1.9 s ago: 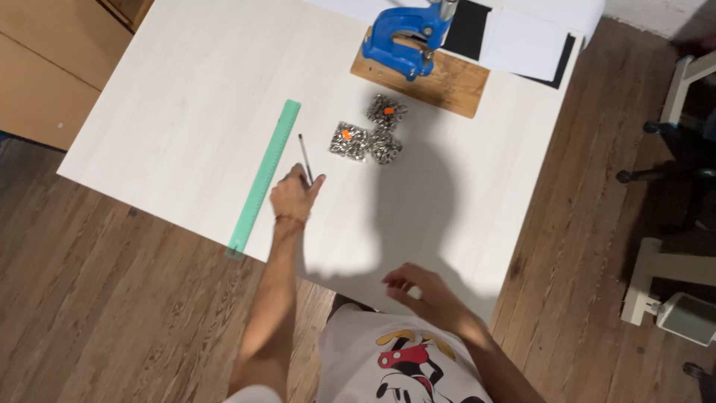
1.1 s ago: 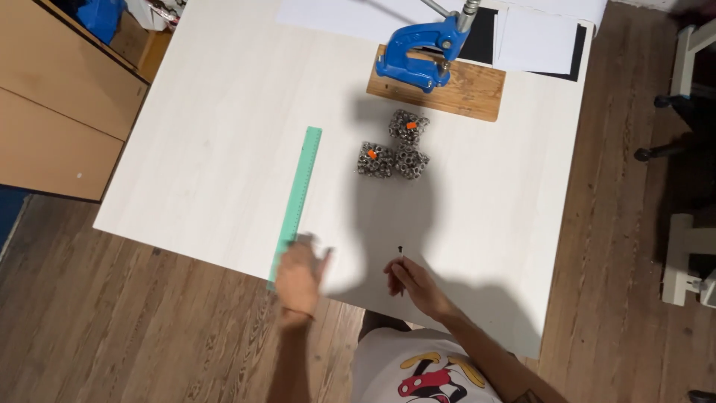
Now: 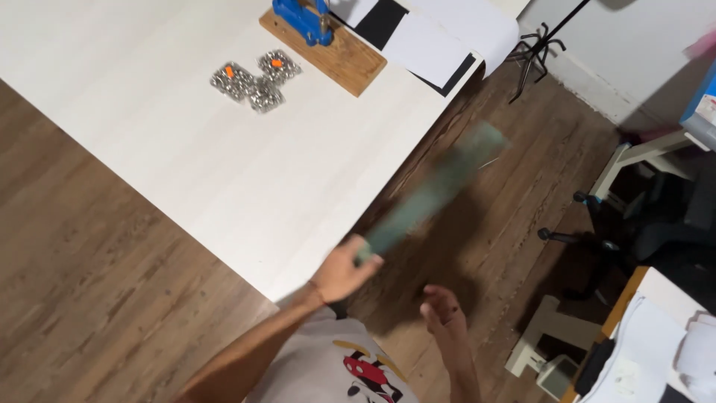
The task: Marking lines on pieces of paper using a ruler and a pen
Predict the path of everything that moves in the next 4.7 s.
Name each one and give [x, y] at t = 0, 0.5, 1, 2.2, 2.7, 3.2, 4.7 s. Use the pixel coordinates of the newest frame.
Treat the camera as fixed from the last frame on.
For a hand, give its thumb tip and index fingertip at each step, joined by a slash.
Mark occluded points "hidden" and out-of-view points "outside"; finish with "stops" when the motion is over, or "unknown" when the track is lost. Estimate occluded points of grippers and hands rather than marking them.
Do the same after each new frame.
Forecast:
clear ballpoint pen: hidden [604, 230] [575, 101] outside [486, 22] [397, 132] [402, 185]
green plastic ruler: [431, 193] [630, 232] [605, 89] outside [466, 17] [399, 129] [385, 192]
stack of white sheets: [427, 49] [427, 49] [427, 49] [434, 79] [333, 197] [302, 172] [314, 160]
left hand: [377, 258]/[368, 258] [515, 228]/[510, 225] [528, 93]/[523, 93] [406, 79]/[400, 77] [306, 191]/[297, 196] [293, 182]/[254, 173] [328, 179]/[321, 171]
right hand: [425, 305]/[428, 290] [603, 230]/[610, 225] [561, 114]/[567, 99] [515, 1]/outside [483, 30]/[471, 11] [406, 141]/[382, 134] [399, 199]/[397, 198]

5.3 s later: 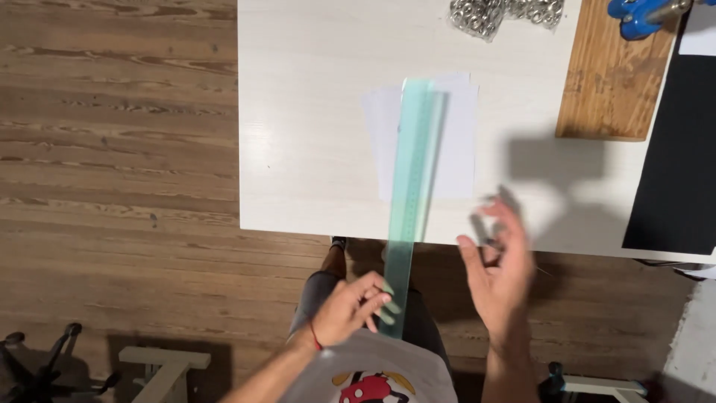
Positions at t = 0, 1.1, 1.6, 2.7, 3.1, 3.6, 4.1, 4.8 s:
clear ballpoint pen: [483, 227] hidden [443, 287] [423, 299] [524, 264] [474, 182] [471, 183] [509, 219]
green plastic ruler: [405, 208] [484, 305] [420, 255] [407, 261] [410, 262] [411, 257] [411, 255] [423, 261]
left hand: [387, 299]/[391, 300] outside [431, 227]/[435, 198] [417, 210]/[417, 174] [417, 210]/[417, 173] [419, 207]/[418, 170] [420, 207]/[417, 170] [418, 213]/[408, 176]
right hand: [462, 237]/[479, 210] [524, 315]/[480, 296] [416, 284]/[411, 276] [409, 296]/[410, 299] [519, 240]/[481, 245] [434, 171]/[447, 167] [436, 168]/[449, 170] [510, 203]/[513, 200]

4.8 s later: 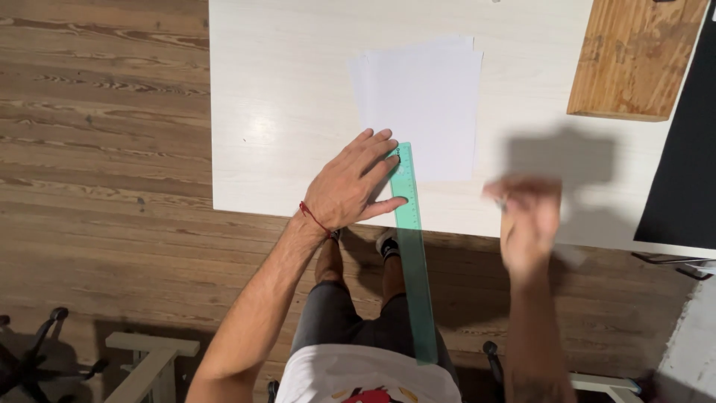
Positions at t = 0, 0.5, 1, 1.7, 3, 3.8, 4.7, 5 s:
clear ballpoint pen: [509, 208] [527, 198] [542, 189] [545, 209] [544, 213] [519, 233] [525, 233] [529, 230]
green plastic ruler: [413, 253] [438, 236] [506, 189] [491, 201] [493, 201] [467, 220] [479, 210] [476, 211]
stack of white sheets: [418, 110] [418, 110] [418, 110] [418, 110] [412, 105] [341, 43] stops
single white sheet: hidden hidden hidden hidden [421, 115] [411, 148] [409, 135] [409, 135]
left hand: [409, 201]/[399, 159] [393, 219]/[380, 176] [386, 214]/[379, 185] [362, 209]/[366, 203] [395, 91]/[378, 44] [376, 116]/[359, 110] [365, 221]/[370, 212] [363, 222]/[370, 211]
right hand: [511, 191]/[515, 187] [466, 291]/[484, 267] [538, 214]/[547, 180] [526, 218]/[532, 191] [539, 212]/[536, 184] [523, 230]/[510, 201] [524, 231]/[521, 205] [519, 233]/[521, 204]

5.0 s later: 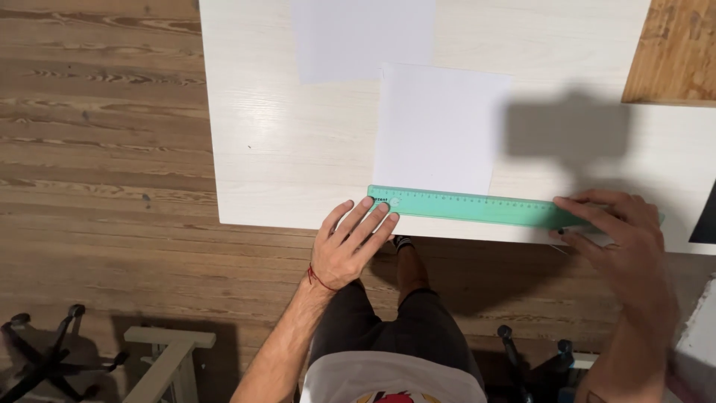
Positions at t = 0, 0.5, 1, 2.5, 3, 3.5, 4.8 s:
clear ballpoint pen: [573, 229] [538, 218] [497, 204] [516, 207] stops
left hand: [387, 227]/[395, 216] [390, 227]/[395, 215] [399, 229]/[400, 213] [401, 230]/[402, 213] stops
right hand: [560, 233]/[563, 201] [631, 214]/[615, 227] [444, 192]/[455, 188] [461, 192]/[476, 192] [462, 187]/[475, 190] [463, 183]/[477, 186] [467, 179]/[480, 183]

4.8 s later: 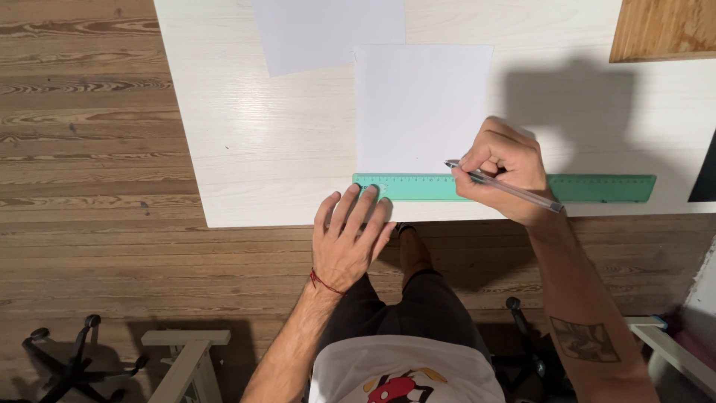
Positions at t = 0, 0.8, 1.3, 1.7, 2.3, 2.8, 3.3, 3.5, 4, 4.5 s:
clear ballpoint pen: [505, 187] [526, 220] [529, 217] [532, 214] [532, 213] [532, 213] [524, 153] [507, 162] stops
green plastic ruler: [505, 188] [505, 179] [505, 177] [508, 176] [507, 176] [508, 176] [504, 175] stops
left hand: [395, 220]/[388, 202] [409, 223]/[389, 190] stops
right hand: [452, 164]/[465, 167] [474, 203]/[500, 172] [487, 189]/[509, 164] [487, 190]/[509, 162] [487, 188]/[510, 162] [486, 190]/[507, 162] [458, 157]/[469, 144] [451, 156]/[463, 154] stops

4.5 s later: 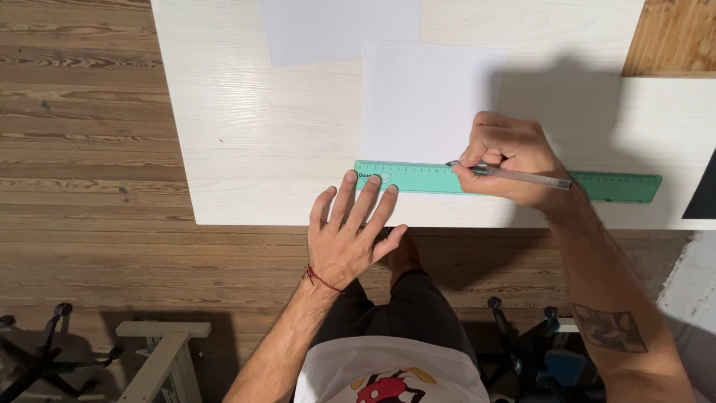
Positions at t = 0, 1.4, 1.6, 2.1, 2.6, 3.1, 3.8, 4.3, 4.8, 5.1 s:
clear ballpoint pen: [509, 174] [478, 162] [486, 165] [471, 165] [471, 165] [458, 172] [458, 171] [458, 171] [511, 179] [510, 178]
right hand: [456, 161]/[466, 163] [428, 156]/[440, 153] [440, 153]/[451, 155] [428, 158]/[438, 160] [426, 156]/[439, 157] [411, 160]/[426, 161] [413, 158]/[427, 160] [411, 161]/[427, 163] [459, 166]/[478, 167] [457, 164]/[475, 167]

